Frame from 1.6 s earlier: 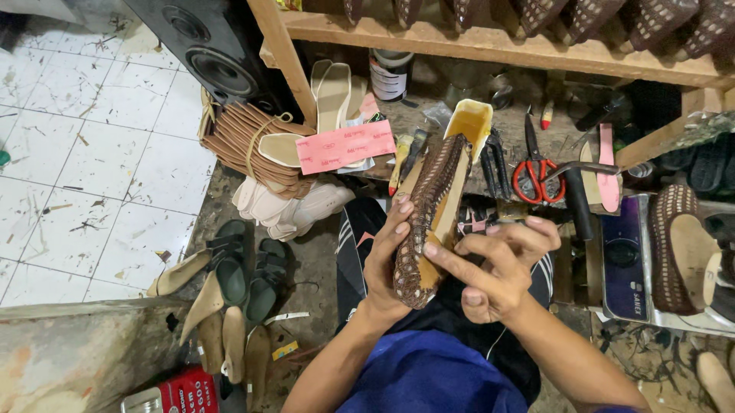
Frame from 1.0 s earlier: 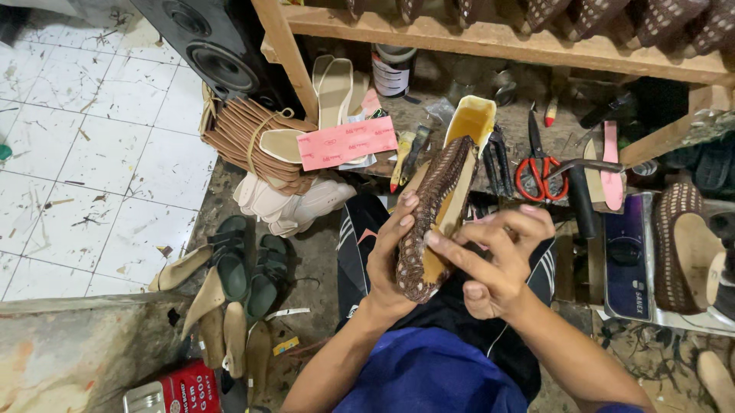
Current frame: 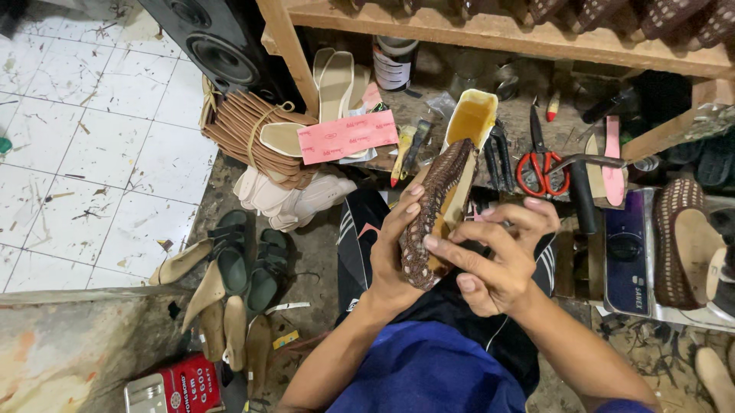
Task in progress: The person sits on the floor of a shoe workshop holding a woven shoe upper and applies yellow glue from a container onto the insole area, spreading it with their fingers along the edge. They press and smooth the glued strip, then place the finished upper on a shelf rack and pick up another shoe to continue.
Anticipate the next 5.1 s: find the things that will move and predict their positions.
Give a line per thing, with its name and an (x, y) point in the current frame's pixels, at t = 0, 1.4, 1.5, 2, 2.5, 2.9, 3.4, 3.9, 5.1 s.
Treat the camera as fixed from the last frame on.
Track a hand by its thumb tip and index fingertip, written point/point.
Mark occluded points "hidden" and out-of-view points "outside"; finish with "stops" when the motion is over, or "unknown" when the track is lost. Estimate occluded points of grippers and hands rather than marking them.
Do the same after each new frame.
brown woven shoe on a last: (436, 215) (433, 216) (434, 217) (431, 220) (405, 230) (416, 210) (425, 218) (424, 225) (431, 248)
left hand: (456, 256)/(416, 210) (448, 259)/(416, 225) (449, 262)/(417, 228) (453, 260)/(414, 225) (435, 260)/(380, 215) (443, 239)/(395, 206) (452, 252)/(408, 219) (454, 259)/(406, 216) (456, 290)/(420, 220)
right hand: (457, 281)/(432, 249) (458, 271)/(435, 241) (459, 269)/(437, 239) (492, 201)/(466, 185) (482, 159)/(464, 146) (467, 243)/(444, 210) (463, 276)/(433, 232) (462, 283)/(430, 241) (452, 291)/(430, 249)

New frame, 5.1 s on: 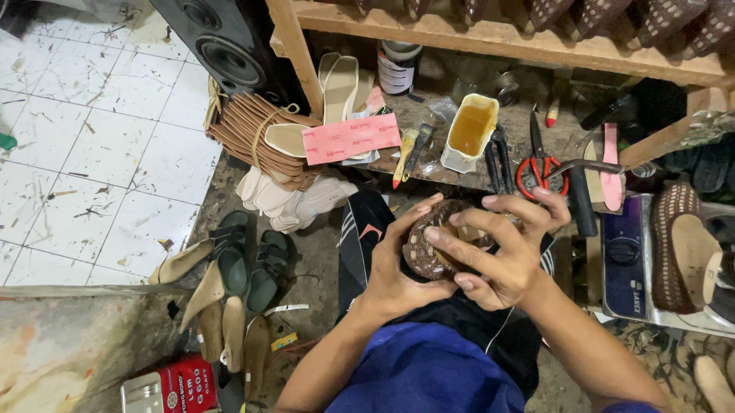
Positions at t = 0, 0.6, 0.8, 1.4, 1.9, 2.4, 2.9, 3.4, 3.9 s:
brown woven shoe on a last: (436, 239) (438, 240) (440, 241) (441, 244) (444, 256) (440, 282) (433, 295) stops
left hand: (461, 281)/(426, 209) (460, 285)/(427, 209) (462, 287)/(433, 208) (463, 291)/(434, 206) (457, 296)/(446, 208) (440, 293)/(437, 213) (430, 295)/(440, 233) (426, 289)/(437, 233) (425, 288)/(438, 232)
right hand: (458, 279)/(437, 237) (459, 285)/(439, 247) (463, 283)/(440, 243) (461, 283)/(440, 245) (461, 279)/(443, 240) (460, 260)/(444, 218) (453, 262)/(435, 220) (449, 270)/(437, 231) (452, 272)/(439, 240)

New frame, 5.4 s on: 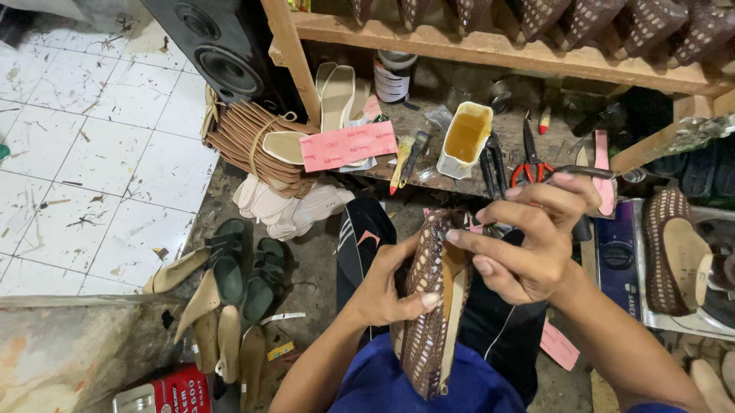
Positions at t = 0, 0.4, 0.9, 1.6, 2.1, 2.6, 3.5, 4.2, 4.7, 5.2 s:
brown woven shoe on a last: (432, 303) (424, 285) (409, 277) (435, 254) (431, 258) (428, 262) (428, 271) (426, 278) stops
left hand: (434, 302)/(442, 230) (390, 256)/(411, 216) (359, 267)/(398, 229) (413, 255)/(413, 205) (411, 258)/(412, 209) (407, 255)/(414, 207) (402, 232)/(421, 200) (400, 224)/(424, 200) (399, 222)/(424, 203) (398, 219)/(424, 210)
right hand: (472, 259)/(454, 232) (537, 200)/(502, 185) (477, 166)/(459, 156) (476, 260)/(451, 195) (449, 252)/(447, 205) (450, 252)/(437, 213) (453, 241)/(440, 207) (452, 262)/(437, 227) (449, 262)/(432, 231) (443, 274)/(429, 249)

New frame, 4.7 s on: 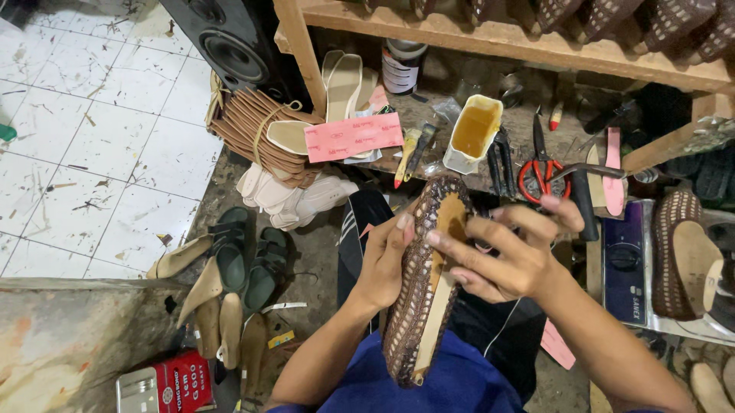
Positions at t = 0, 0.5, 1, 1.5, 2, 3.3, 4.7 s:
brown woven shoe on a last: (426, 282) (424, 283) (425, 282) (424, 284) (425, 284) (422, 262) (420, 279)
left hand: (402, 222)/(429, 202) (402, 218)/(429, 209) (405, 220)/(432, 212) (407, 227)/(432, 206) (409, 227)/(433, 204) (410, 242)/(400, 193) (407, 247)/(411, 199)
right hand: (453, 267)/(436, 233) (446, 278)/(432, 252) (448, 280)/(428, 254) (459, 264)/(439, 235) (458, 239)/(445, 209) (492, 234)/(468, 195) (461, 269)/(441, 230)

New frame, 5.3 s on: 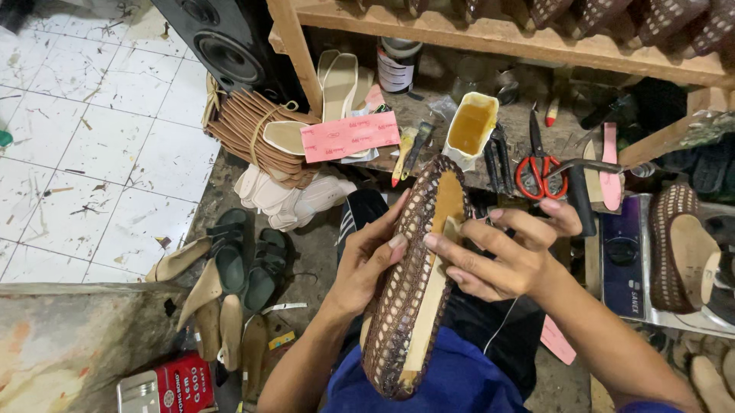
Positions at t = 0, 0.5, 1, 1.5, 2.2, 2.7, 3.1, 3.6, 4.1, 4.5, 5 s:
brown woven shoe on a last: (415, 278) (415, 280) (416, 285) (417, 286) (388, 272) (392, 241) (418, 238) (414, 244) (412, 244) (413, 240) (416, 234)
left hand: (399, 241)/(405, 196) (402, 248)/(409, 199) (405, 256)/(412, 206) (409, 260)/(414, 208) (352, 262)/(375, 226) (362, 239)/(381, 203) (396, 243)/(405, 194) (387, 249)/(401, 199) (385, 247)/(399, 198) (385, 246)/(396, 194) (386, 243)/(397, 189)
right hand: (452, 273)/(436, 241) (461, 265)/(433, 240) (467, 248)/(442, 222) (471, 233)/(450, 205) (483, 155)/(465, 133) (492, 164)/(469, 162) (481, 244)/(437, 194) (462, 250)/(439, 205) (454, 250)/(435, 208) (451, 271)/(434, 232) (453, 282)/(432, 244)

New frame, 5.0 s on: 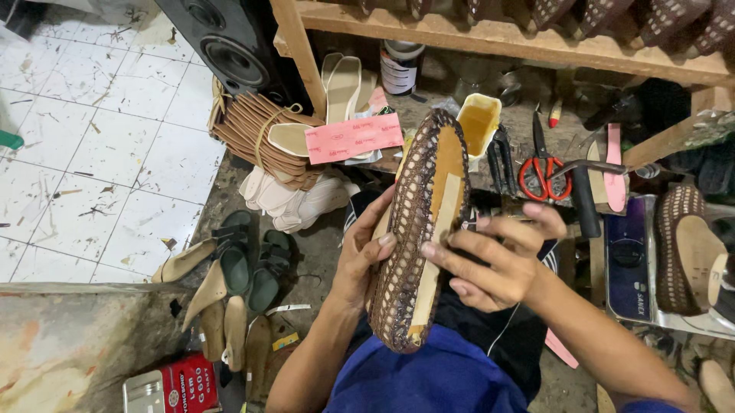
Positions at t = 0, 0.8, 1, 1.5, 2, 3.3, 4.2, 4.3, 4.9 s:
brown woven shoe on a last: (418, 232) (417, 219) (400, 205) (387, 213) (421, 203) (421, 213) (415, 205) stops
left hand: (389, 241)/(400, 189) (391, 226)/(395, 183) (359, 227)/(382, 189) (357, 225)/(378, 198) (393, 230)/(398, 178) (391, 242)/(397, 187) (386, 231)/(392, 182) stops
right hand: (456, 279)/(434, 242) (446, 297)/(425, 263) (487, 179)/(474, 165) (463, 149)/(472, 148) (448, 265)/(432, 209) (457, 262)/(438, 225) (444, 287)/(425, 251) (438, 311)/(419, 277) (431, 304)/(409, 281)

